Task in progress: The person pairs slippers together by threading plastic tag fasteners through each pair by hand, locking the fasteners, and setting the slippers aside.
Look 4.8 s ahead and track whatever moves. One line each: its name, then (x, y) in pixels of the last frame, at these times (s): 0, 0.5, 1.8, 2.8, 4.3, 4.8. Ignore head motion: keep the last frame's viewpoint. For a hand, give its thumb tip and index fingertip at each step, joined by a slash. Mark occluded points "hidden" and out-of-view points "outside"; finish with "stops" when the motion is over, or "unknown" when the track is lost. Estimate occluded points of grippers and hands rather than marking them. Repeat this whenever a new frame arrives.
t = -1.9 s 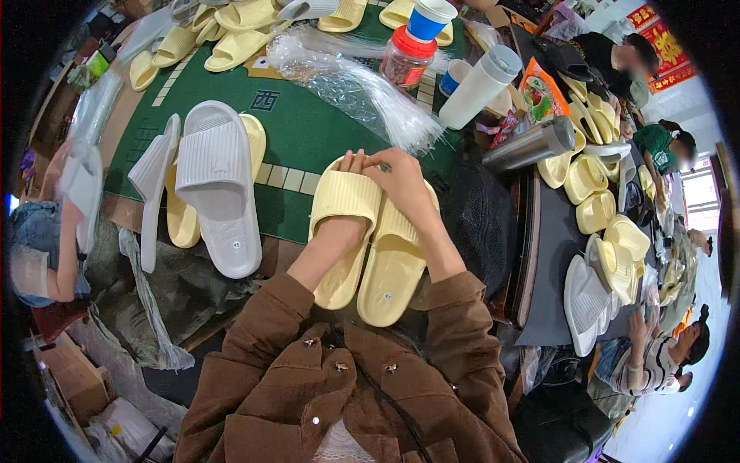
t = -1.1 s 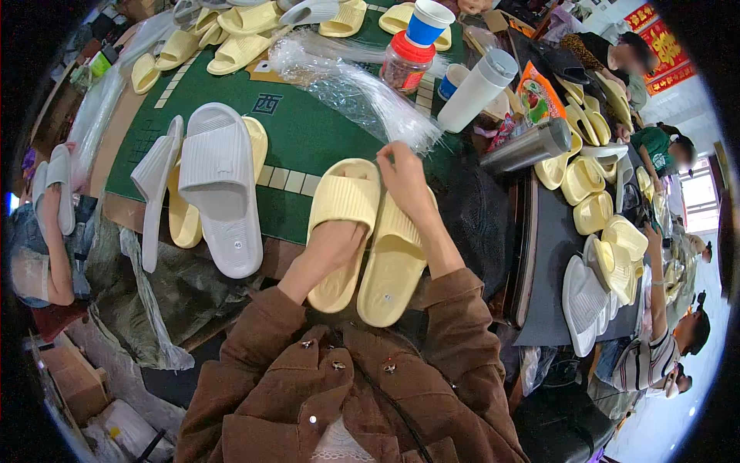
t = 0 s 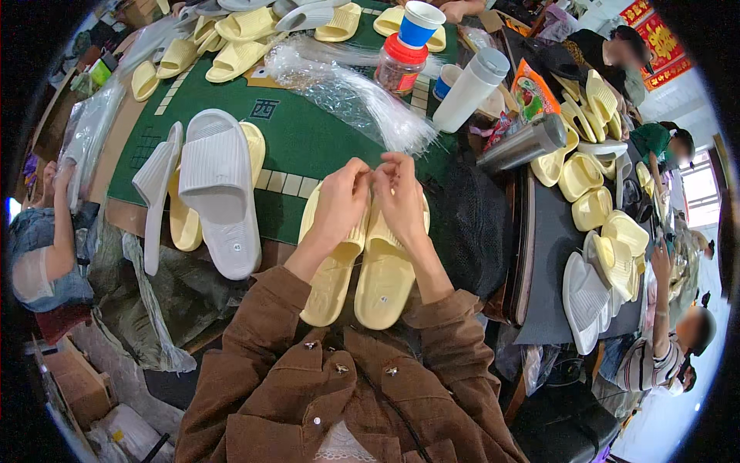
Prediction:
yellow slipper: (332, 252) (331, 254) (332, 255) (332, 254) (300, 226) (198, 179)
yellow slipper: (391, 255) (391, 255) (391, 255) (391, 255) (365, 234) (248, 181)
light grey slipper: (600, 281) (600, 281) (600, 281) (600, 281) hidden (571, 275)
light grey slipper: (583, 302) (583, 302) (583, 302) (583, 302) (572, 278) (557, 298)
left hand: (368, 176)/(367, 174) (359, 172)/(359, 170) (365, 180)/(364, 178) (358, 187)/(365, 175) (347, 250)/(346, 221) (221, 191)/(224, 174)
right hand: (381, 173)/(385, 166) (374, 180)/(372, 172) (375, 182)/(369, 164) (572, 315)/(563, 305) (589, 288)/(597, 279) (572, 303)/(575, 288)

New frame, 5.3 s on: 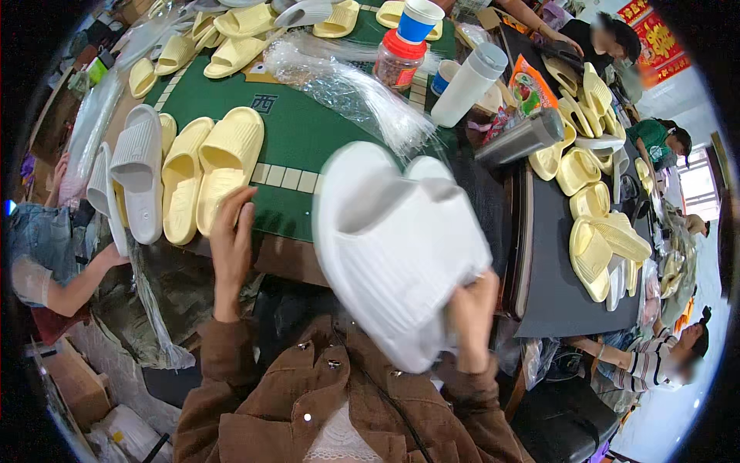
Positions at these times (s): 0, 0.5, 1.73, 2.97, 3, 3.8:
light grey slipper: (445, 220) (315, 219) (345, 216) (332, 215) stops
light grey slipper: (387, 255) (378, 241) (389, 243) stops
clear plastic tag fastener: hidden hidden hidden (398, 295) (392, 296) (354, 274)
left hand: (246, 204)/(250, 188) (319, 232)/(293, 190) (333, 225)/(331, 185) (382, 305)/(399, 282) (378, 303)/(393, 282) (337, 284)/(340, 277)
right hand: (444, 271)/(446, 248) (387, 254)/(378, 247) (557, 376)/(566, 370) (415, 309)/(399, 276) (430, 306)/(416, 268) (443, 286)/(432, 267)

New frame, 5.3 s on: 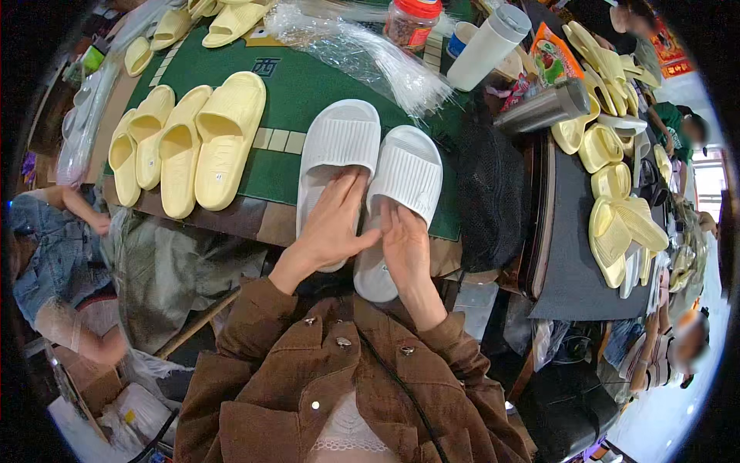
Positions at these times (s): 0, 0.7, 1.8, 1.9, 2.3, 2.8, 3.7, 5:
light grey slipper: (336, 179) (334, 182) (333, 178) (334, 179) (335, 179) (333, 179) (339, 185) (336, 196)
clear plastic tag fastener: hidden hidden (381, 138) (383, 138) (382, 126) (362, 119) (368, 111) (363, 115)
left hand: (373, 225)/(359, 168) (372, 206)/(358, 166) (372, 193)/(362, 176) (373, 193)/(363, 176) (373, 190)/(361, 177) (377, 197)/(361, 178) (366, 120)/(372, 109) (357, 124)/(358, 121)
right hand: (402, 207)/(400, 193) (407, 224)/(400, 203) (384, 135)/(392, 143) (386, 135)/(391, 140) (389, 117)/(388, 120) (366, 116)/(365, 121) stops

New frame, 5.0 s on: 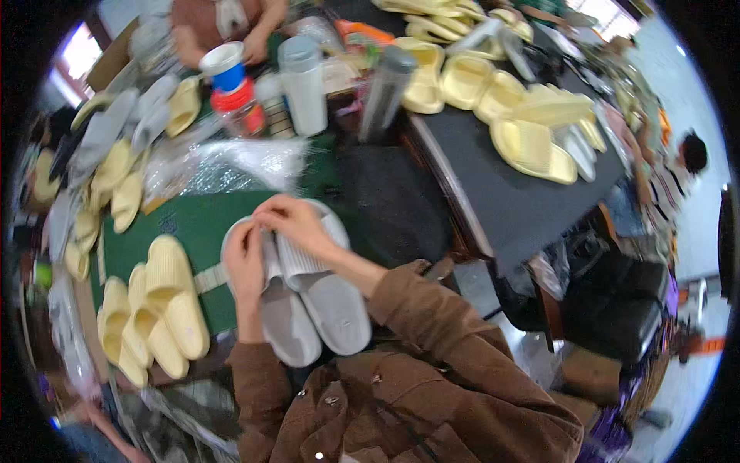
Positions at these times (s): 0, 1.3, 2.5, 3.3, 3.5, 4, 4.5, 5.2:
light grey slipper: (274, 295) (254, 300) (254, 299) (257, 300) (258, 299) (266, 297) (277, 294) (280, 286)
yellow slipper: (548, 111) (548, 111) (548, 111) (548, 111) (548, 111) (548, 111) (548, 111) (546, 178)
yellow slipper: (533, 152) (533, 152) (533, 152) (533, 152) (533, 152) (533, 152) (525, 160) (508, 212)
left hand: (255, 228)/(255, 224) (260, 228)/(260, 224) (261, 230)/(260, 228) (258, 230)/(259, 226) (259, 230)/(261, 227) (252, 230)/(251, 222) (233, 240)/(228, 220) (275, 315)/(279, 299)
right hand: (260, 216)/(258, 216) (269, 221)/(264, 215) (266, 226)/(267, 222) (266, 224)/(266, 221) (268, 223)/(269, 222) (275, 213)/(269, 206) (539, 160)/(534, 151) (515, 214)/(515, 207)

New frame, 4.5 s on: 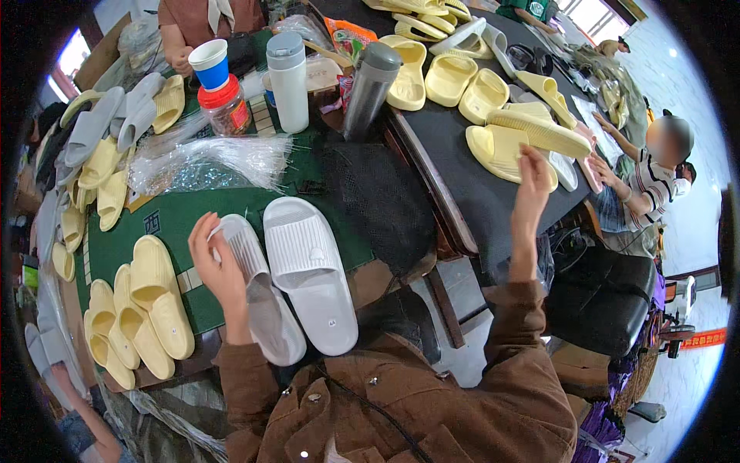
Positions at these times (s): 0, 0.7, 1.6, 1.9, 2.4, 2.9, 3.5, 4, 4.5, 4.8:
light grey slipper: (259, 289) (260, 282) (187, 315) (90, 347) (85, 347) (85, 353) stops
light grey slipper: (309, 273) (309, 273) (255, 288) (119, 317) (102, 324) (103, 335) stops
yellow slipper: (539, 131) (528, 174) (492, 179) (496, 180) (409, 194) (227, 305) (246, 307) stops
yellow slipper: (509, 156) (491, 207) (476, 212) (476, 209) (404, 241) (268, 275) (282, 265) stops
bag of plastic tag fasteners: (210, 163) (210, 163) (210, 163) (210, 163) (210, 163) (210, 163) (210, 163) (210, 163) (227, 173) (235, 169)
clear plastic tag fastener: hidden hidden hidden hidden hidden hidden hidden (322, 177) (301, 218) (401, 181)
left hand: (216, 237)/(212, 217) (258, 313)/(262, 296) (251, 308)/(241, 305) (106, 329)/(101, 324) (105, 350)/(96, 337) (226, 305)/(201, 284) (260, 277)/(240, 259) (281, 256)/(264, 232) (221, 183)/(207, 163) (221, 182)/(209, 164)
right hand: (523, 157)/(518, 148) (498, 209)/(499, 202) (485, 187)/(479, 154) (483, 189)/(484, 156) (430, 219)/(425, 176) (274, 282)/(257, 249) (302, 193)/(307, 189) (353, 182)/(350, 195) (339, 221)/(342, 235) (466, 170)/(461, 178)

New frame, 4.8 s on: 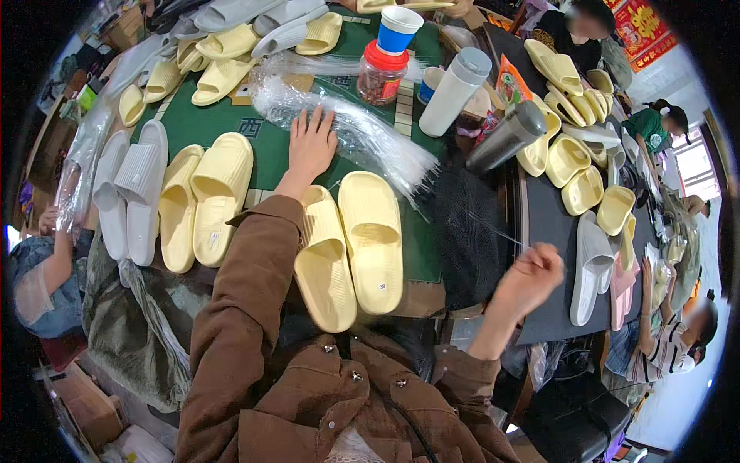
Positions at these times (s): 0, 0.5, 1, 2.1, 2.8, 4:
clear plastic tag fastener: (499, 233) (606, 333) (478, 323) hidden (317, 174) (339, 193)
left hand: (332, 134)/(331, 112) (340, 148)/(342, 127) (402, 332)/(415, 324) (365, 266)/(335, 241) (358, 237)/(337, 240) (358, 254)/(343, 260)
right hand: (552, 254)/(545, 258) (595, 347)/(589, 339) (575, 331)/(578, 322) (362, 230)/(361, 229) (354, 228)/(355, 238) (340, 178)/(342, 181)

